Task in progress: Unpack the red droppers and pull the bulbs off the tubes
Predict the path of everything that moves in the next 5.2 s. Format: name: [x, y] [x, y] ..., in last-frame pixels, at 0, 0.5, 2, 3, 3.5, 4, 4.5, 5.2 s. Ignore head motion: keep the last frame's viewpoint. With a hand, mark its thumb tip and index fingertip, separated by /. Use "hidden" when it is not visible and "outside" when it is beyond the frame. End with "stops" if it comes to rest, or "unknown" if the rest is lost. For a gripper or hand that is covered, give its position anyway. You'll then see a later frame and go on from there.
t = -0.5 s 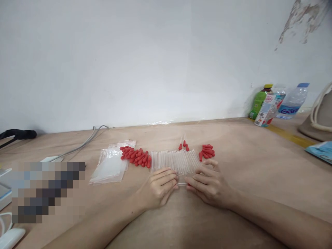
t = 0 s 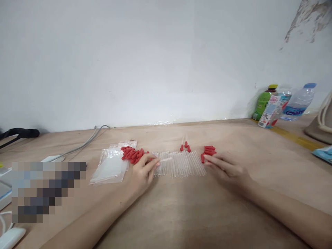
clear dropper tube: [164, 160] [156, 162] hidden hidden hidden hidden hidden hidden
clear dropper tube: [185, 138] [185, 138] [185, 138] [185, 180] [186, 189] [154, 159] [160, 162] hidden
red rubber bulb: [186, 145] [186, 145] [186, 145] hidden hidden hidden [214, 136] [210, 147]
left hand: [157, 165]/[162, 161] [153, 161]/[159, 155] [166, 177]/[166, 161] [180, 182]/[182, 178] [180, 190]/[184, 188] [150, 161]/[156, 151] [158, 160]/[164, 156] [163, 169]/[166, 160]
right hand: [210, 165]/[204, 159] [215, 151]/[215, 148] [188, 142]/[193, 142] [190, 184]/[187, 177] [195, 190]/[191, 187] [216, 162]/[211, 157] [216, 141]/[216, 136] [214, 138]/[214, 137]

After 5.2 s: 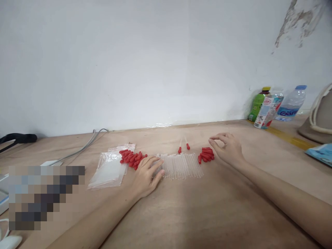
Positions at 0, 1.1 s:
left hand: [161, 171]/[164, 162] [162, 171]/[162, 154]
right hand: [211, 140]/[211, 139] [199, 160]/[195, 157]

